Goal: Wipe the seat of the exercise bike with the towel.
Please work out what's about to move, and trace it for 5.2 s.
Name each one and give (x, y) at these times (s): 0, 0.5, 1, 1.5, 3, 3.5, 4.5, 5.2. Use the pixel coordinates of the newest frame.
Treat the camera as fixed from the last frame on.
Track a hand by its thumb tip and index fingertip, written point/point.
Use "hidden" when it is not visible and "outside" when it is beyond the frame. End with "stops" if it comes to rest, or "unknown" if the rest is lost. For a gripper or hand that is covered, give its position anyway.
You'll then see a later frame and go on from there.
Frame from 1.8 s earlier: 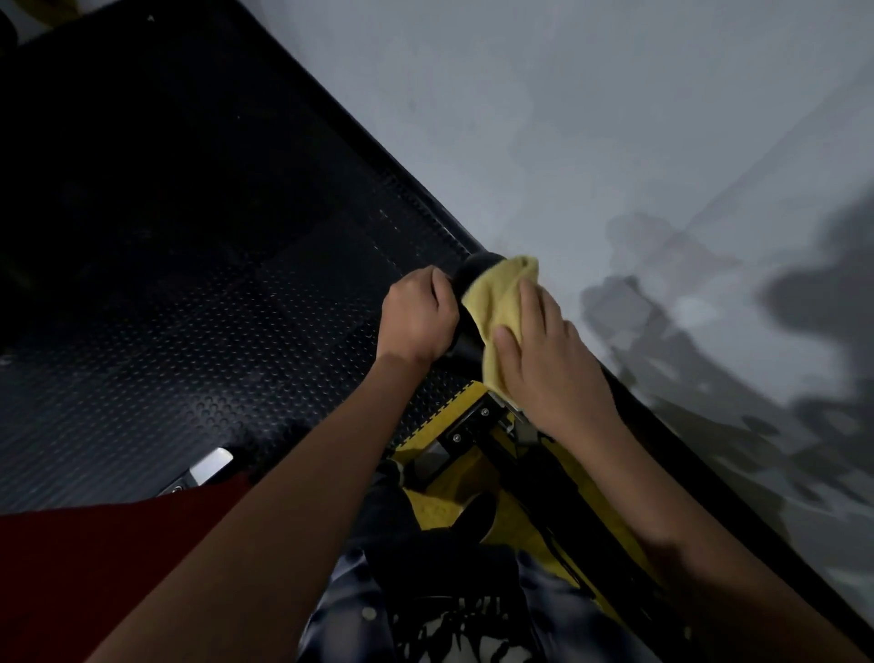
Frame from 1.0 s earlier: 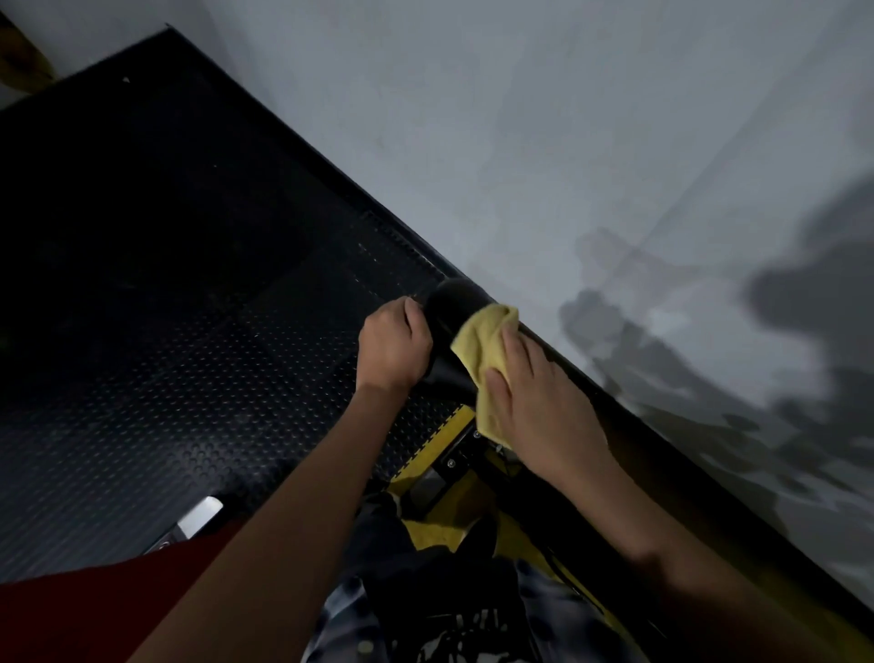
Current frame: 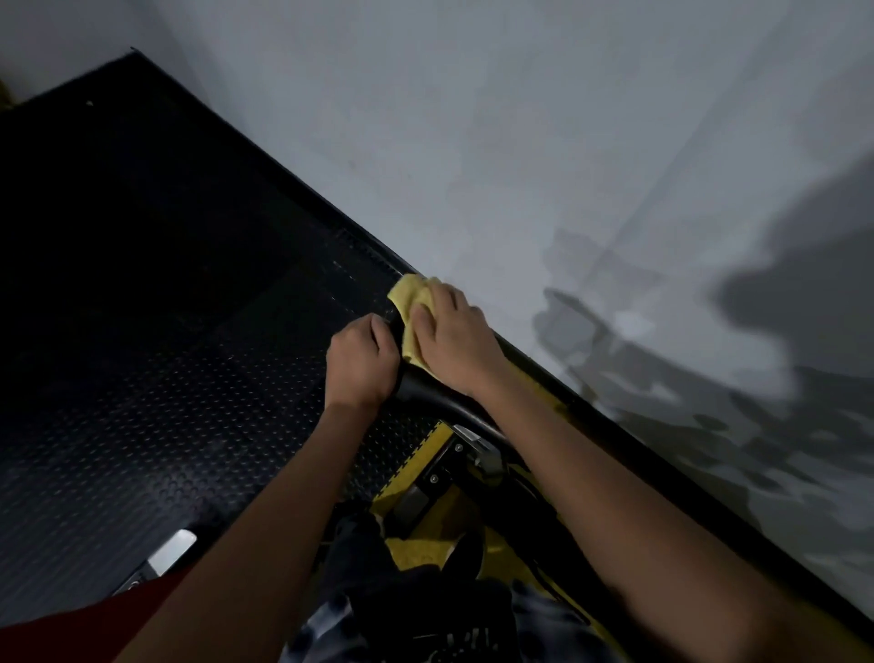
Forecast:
yellow towel: (414, 309) (462, 382) (423, 318) (501, 409) (449, 375) (516, 415) (433, 369) (402, 358)
left hand: (374, 320)/(381, 350) (376, 320)/(385, 347) (394, 312)/(400, 308) (444, 303)/(445, 306) (486, 328)/(474, 328) (483, 337)/(466, 345) (469, 328)/(456, 344) (467, 327)/(464, 352)
right hand: (421, 308)/(435, 287) (462, 394)/(476, 342) (429, 315)/(453, 295) (491, 389)/(504, 397) (424, 339)/(469, 355) (493, 393)/(530, 442) (412, 345)/(439, 393) (379, 338)/(414, 379)

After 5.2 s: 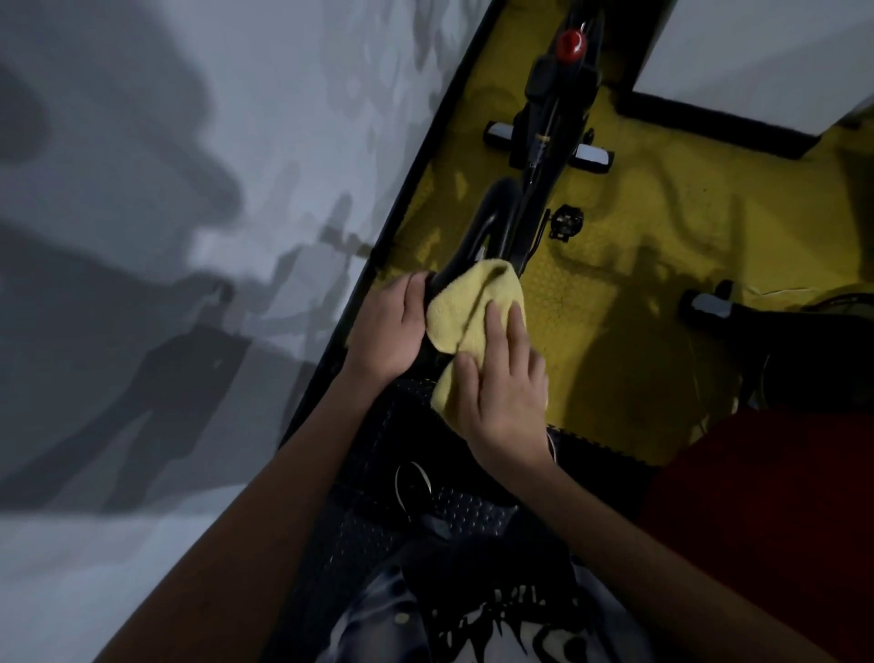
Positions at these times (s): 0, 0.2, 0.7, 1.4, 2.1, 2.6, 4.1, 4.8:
yellow towel: (478, 321) (479, 262) (476, 308) (471, 320) (465, 302) (469, 317) (457, 327) (462, 328)
left hand: (416, 274)/(432, 284) (412, 274)/(426, 291) (414, 274)/(430, 286) (414, 272)/(433, 278) (410, 272)/(424, 302) (407, 267)/(437, 295) (409, 263)/(421, 301) (405, 266)/(417, 302)
right hand: (465, 353)/(494, 303) (466, 283)/(497, 238) (458, 328)/(505, 285) (470, 339)/(492, 294) (447, 312)/(477, 268) (445, 336)/(475, 289) (439, 337)/(492, 285) (449, 328)/(506, 283)

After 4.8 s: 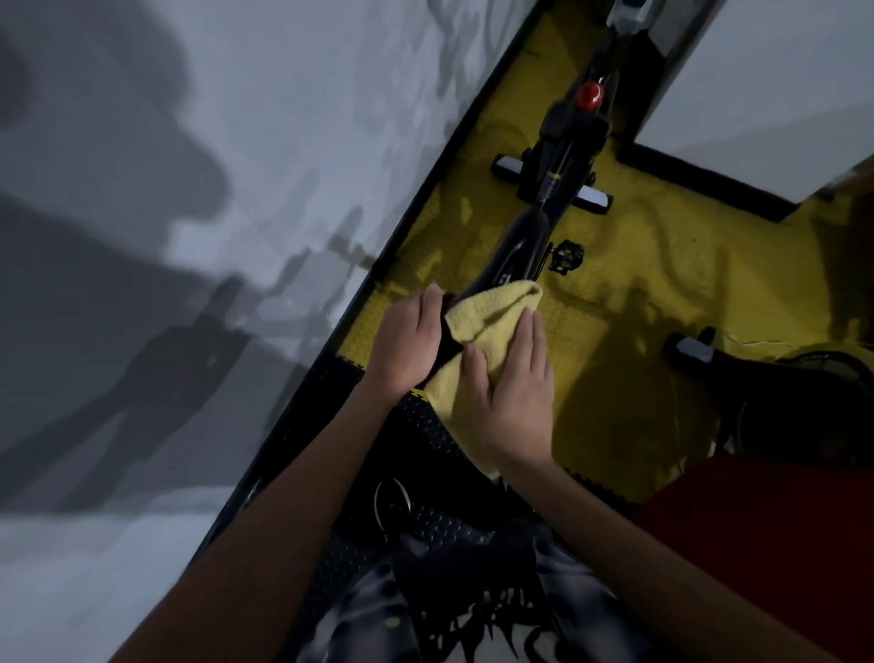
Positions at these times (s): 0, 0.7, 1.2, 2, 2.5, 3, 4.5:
yellow towel: (485, 349) (482, 348) (509, 253) (495, 294) (512, 258) (489, 329) (489, 308)
right hand: (474, 348)/(530, 310) (473, 359)/(515, 316) (502, 235)/(550, 216) (484, 300)/(531, 267) (509, 237)/(555, 220) (479, 331)/(521, 293) (478, 309)/(515, 268)

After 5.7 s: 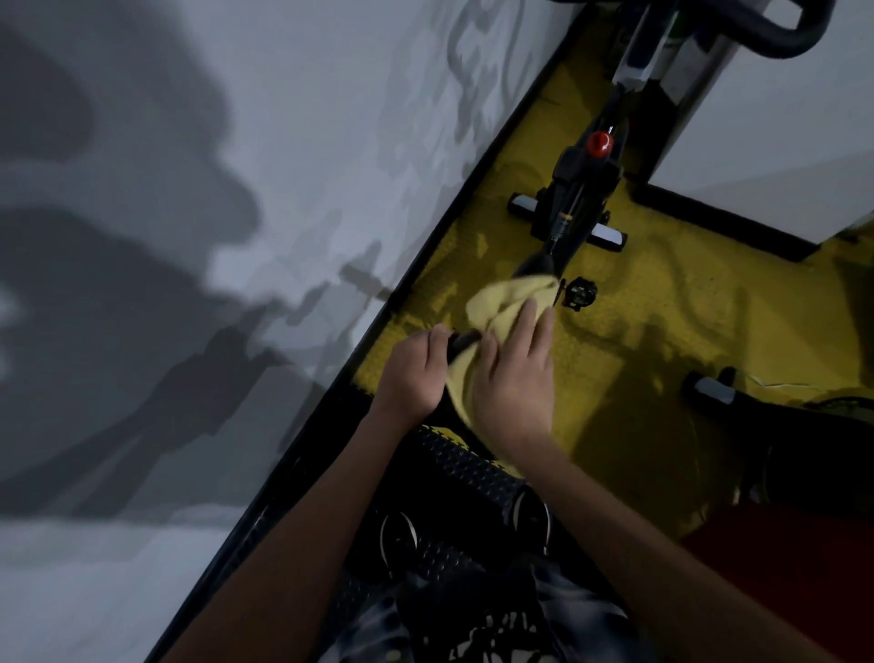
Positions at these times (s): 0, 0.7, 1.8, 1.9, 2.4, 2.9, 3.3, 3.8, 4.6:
yellow towel: (501, 328) (490, 332) (488, 353) (505, 315) (493, 364) (514, 288) (492, 380) (518, 286) (507, 327)
right hand: (491, 334)/(531, 303) (479, 340)/(512, 303) (482, 350)/(507, 308) (496, 303)/(527, 267) (464, 375)/(490, 330) (511, 263)/(530, 240) (475, 399)/(504, 355) (513, 263)/(543, 239) (497, 311)/(537, 271)

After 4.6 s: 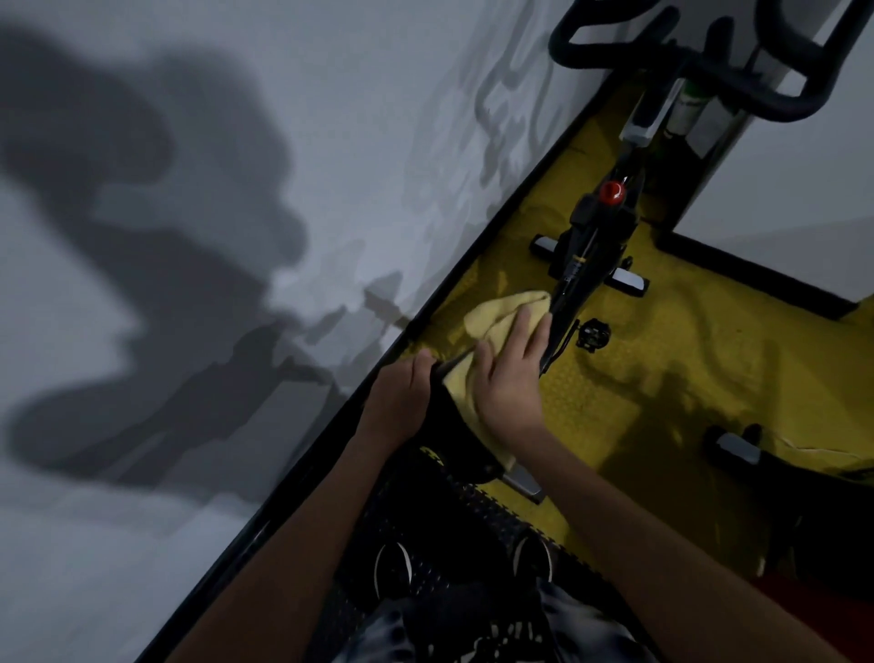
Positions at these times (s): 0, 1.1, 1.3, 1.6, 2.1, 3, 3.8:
yellow towel: (492, 355) (517, 408) (479, 360) (392, 395) (251, 507) (335, 553) (377, 546)
left hand: (423, 353)/(432, 378) (434, 352)/(437, 352) (420, 312)/(445, 331) (350, 359)/(355, 351) (187, 482)/(215, 486) (307, 564)/(304, 554) (360, 555)/(358, 549)
right hand: (483, 340)/(524, 306) (500, 342)/(489, 357) (480, 312)/(450, 331) (416, 300)/(355, 380) (269, 470)/(250, 495) (349, 536)/(351, 535) (385, 538)/(384, 534)

